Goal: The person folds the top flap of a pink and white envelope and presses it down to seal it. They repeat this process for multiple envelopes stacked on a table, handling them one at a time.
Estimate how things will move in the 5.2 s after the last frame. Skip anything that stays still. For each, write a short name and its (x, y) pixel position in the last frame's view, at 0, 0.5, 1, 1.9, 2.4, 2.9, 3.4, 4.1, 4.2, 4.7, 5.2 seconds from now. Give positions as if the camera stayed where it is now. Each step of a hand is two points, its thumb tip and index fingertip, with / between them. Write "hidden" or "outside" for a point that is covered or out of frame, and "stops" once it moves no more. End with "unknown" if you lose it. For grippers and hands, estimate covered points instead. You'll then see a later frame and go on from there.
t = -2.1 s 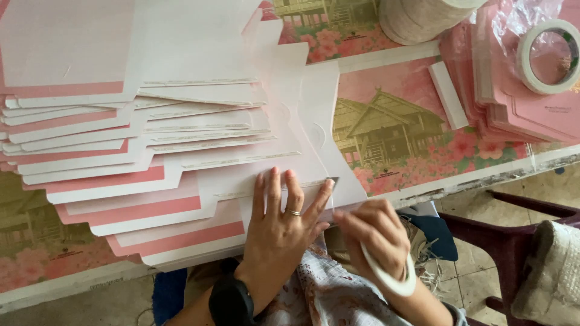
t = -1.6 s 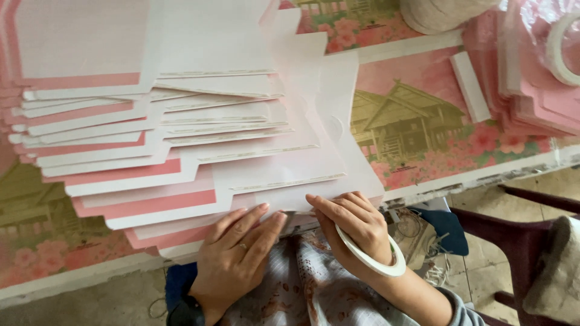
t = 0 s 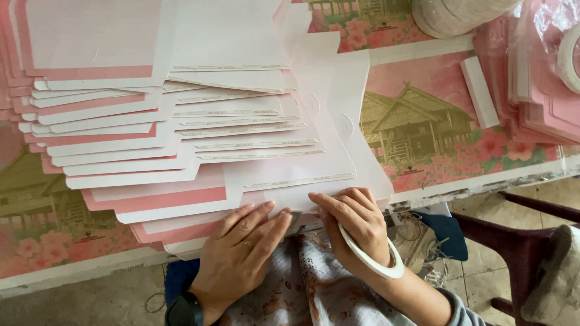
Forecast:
thin white tape roll: (372, 251) (433, 229) (417, 232) (411, 251) (443, 241) (423, 247) (374, 258) (393, 251) (430, 244) (431, 235) (429, 240)
small metal blade: (294, 217) (331, 213) (319, 171) (289, 217) (411, 203) (340, 179) (286, 219) (288, 218) (286, 219) (403, 192) (343, 184)
left hand: (273, 242)/(289, 216) (313, 229)/(326, 211) (290, 192)/(314, 168) (277, 237)/(288, 217) (385, 230)/(412, 208) (349, 220)/(338, 175) (270, 237)/(280, 219) (277, 236)/(284, 217) (276, 234)/(284, 217) (378, 220)/(398, 191) (325, 208)/(340, 183)
right hand: (327, 207)/(311, 196) (393, 185)/(391, 183) (368, 204)/(364, 177) (359, 210)/(360, 193) (399, 193)/(393, 190) (386, 198)/(386, 184) (327, 211)/(314, 196) (341, 211)/(337, 194) (387, 194)/(390, 186) (396, 193)/(391, 190) (386, 200)/(380, 181)

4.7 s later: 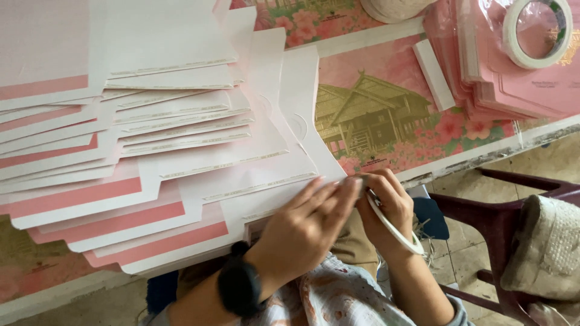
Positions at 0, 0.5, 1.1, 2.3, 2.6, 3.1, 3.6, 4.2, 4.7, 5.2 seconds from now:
thin white tape roll: (396, 224) (389, 231) (326, 255) (379, 224) (360, 259) (381, 244) (345, 248) (396, 225) (385, 226) (343, 259)
small metal blade: (360, 185) (303, 182) (235, 227) (289, 176) (283, 192) (251, 224) (245, 220) (343, 190) (293, 176) (245, 207)
fanned pile of pink and white envelopes: (116, 107) (114, 114) (109, 116) (114, 114) (108, 119) (113, 112) (113, 112) (113, 112) (115, 112) (109, 115)
left hand: (339, 215)/(354, 185) (287, 208)/(299, 182) (222, 247)/(229, 225) (275, 199)/(283, 175) (276, 217)/(282, 188) (237, 245)/(248, 223) (233, 243)/(239, 220) (318, 220)/(340, 192) (272, 203)/(290, 175) (232, 232)/(232, 209)
right hand: (360, 185)/(355, 183) (346, 194)/(338, 176) (275, 215)/(258, 201) (340, 189)/(337, 175) (312, 227)/(304, 213) (333, 201)/(326, 192) (291, 214)/(276, 200) (358, 185)/(352, 180) (348, 188)/(341, 169) (297, 218)/(281, 203)

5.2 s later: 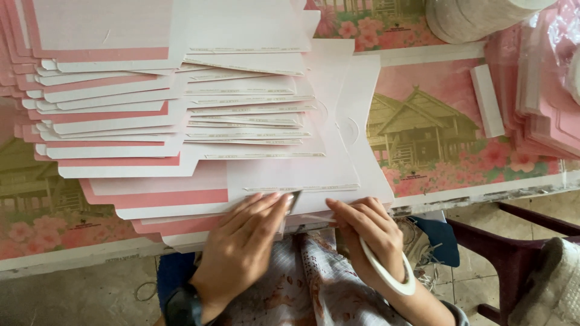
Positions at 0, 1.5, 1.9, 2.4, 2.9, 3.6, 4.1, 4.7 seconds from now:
thin white tape roll: (388, 266) (423, 269) (377, 260) (433, 239) (423, 245) (384, 267) (439, 243) (433, 248)
small metal blade: (294, 199) (356, 186) (277, 216) (315, 215) (337, 179) (282, 199) (294, 218) (348, 176)
left hand: (276, 222)/(284, 200) (360, 228)/(357, 185) (263, 237)/(272, 215) (301, 235)/(308, 215) (300, 199)/(328, 181) (273, 222)/(274, 198) (285, 236)/(292, 214) (312, 191)/(346, 177)
right hand: (344, 219)/(330, 202) (382, 218)/(376, 210) (333, 213)/(318, 197) (394, 193)/(394, 188) (384, 202)/(392, 190) (334, 220)/(327, 201) (401, 197)/(404, 188) (403, 201)/(403, 184)

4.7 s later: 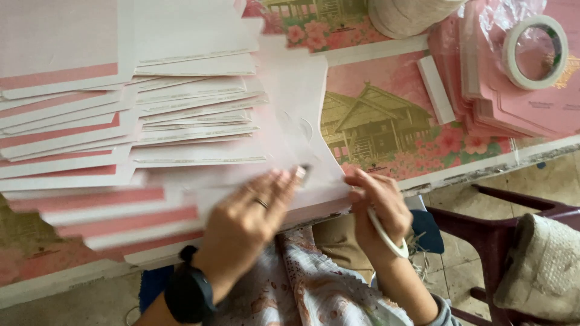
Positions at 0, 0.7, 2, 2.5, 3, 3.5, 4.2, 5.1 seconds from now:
thin white tape roll: (388, 234) (342, 254) (391, 226) (386, 222) (342, 251) (390, 221) (376, 227) (346, 248)
small metal blade: (302, 173) (240, 216) (344, 197) (300, 173) (243, 208) (260, 213) (294, 176) (250, 222)
left hand: (271, 192)/(297, 173) (225, 237)/(230, 215) (327, 228)/(341, 199) (278, 201)/(296, 174) (233, 228)/(236, 207) (266, 242)/(256, 213) (271, 204)/(289, 179) (237, 247)/(247, 222)
right hand: (357, 191)/(355, 174) (297, 211)/(286, 192) (358, 186)/(352, 179) (348, 190)/(348, 167) (295, 213)/(284, 194) (350, 182)/(347, 177) (334, 198)/(331, 168) (300, 212)/(290, 196)

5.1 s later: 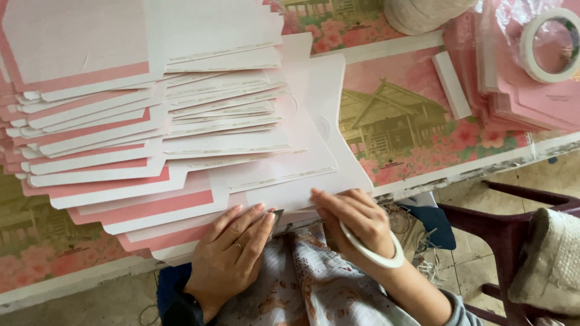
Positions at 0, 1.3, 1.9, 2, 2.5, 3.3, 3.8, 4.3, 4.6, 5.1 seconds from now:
thin white tape roll: (372, 244) (406, 229) (352, 247) (355, 246) (413, 220) (407, 239) (372, 249) (415, 222) (410, 226) (401, 225)
small metal blade: (275, 218) (319, 178) (266, 221) (276, 221) (298, 214) (310, 188) (263, 221) (271, 220) (354, 198) (326, 178)
fanned pile of pink and white envelopes: (168, 101) (173, 104) (143, 106) (143, 106) (143, 106) (153, 110) (168, 99) stops
left hand: (263, 242)/(273, 218) (303, 209)/(318, 180) (247, 241)/(258, 221) (251, 241)/(274, 219) (282, 244)/(299, 217) (322, 219)/(309, 186) (251, 240)/(258, 219) (267, 231)/(268, 218) (333, 229)/(352, 201) (304, 207)/(320, 179)
right hand: (324, 208)/(314, 193) (361, 194)/(357, 170) (310, 204)/(295, 195) (311, 206)/(294, 195) (369, 186)/(368, 180) (367, 208)/(356, 178) (322, 211)/(308, 200) (374, 187)/(376, 176) (372, 188)/(371, 184) (376, 214)/(370, 175)

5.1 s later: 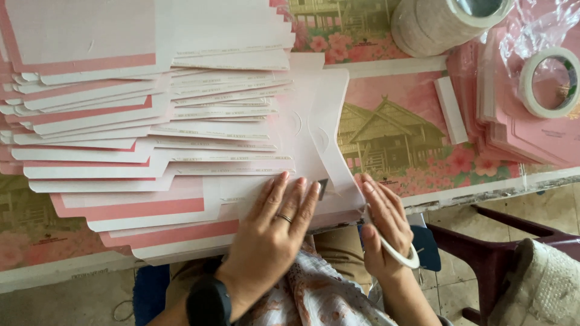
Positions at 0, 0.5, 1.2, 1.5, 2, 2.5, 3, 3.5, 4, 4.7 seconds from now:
thin white tape roll: (392, 241) (360, 262) (402, 236) (415, 242) (410, 254) (355, 248) (406, 233) (415, 247) (392, 290) (405, 231)
small metal blade: (322, 187) (257, 214) (307, 219) (372, 206) (306, 203) (252, 225) (269, 226) (336, 202) (336, 200) (262, 227)
left hand: (297, 214)/(316, 188) (247, 238)/(250, 212) (297, 244)/(303, 219) (345, 227)/(367, 208) (315, 246)/(303, 203) (236, 242)/(248, 223) (262, 235)/(267, 223) (299, 214)/(334, 202) (326, 230)/(335, 197) (256, 237)/(260, 223)
right hand: (369, 228)/(366, 188) (319, 224)/(313, 206) (363, 200)/(361, 194) (373, 202)/(369, 194) (373, 223)/(362, 199) (305, 222)/(300, 205) (367, 201)/(373, 192) (376, 202)/(379, 201) (348, 253)/(345, 243) (369, 198)/(375, 190)

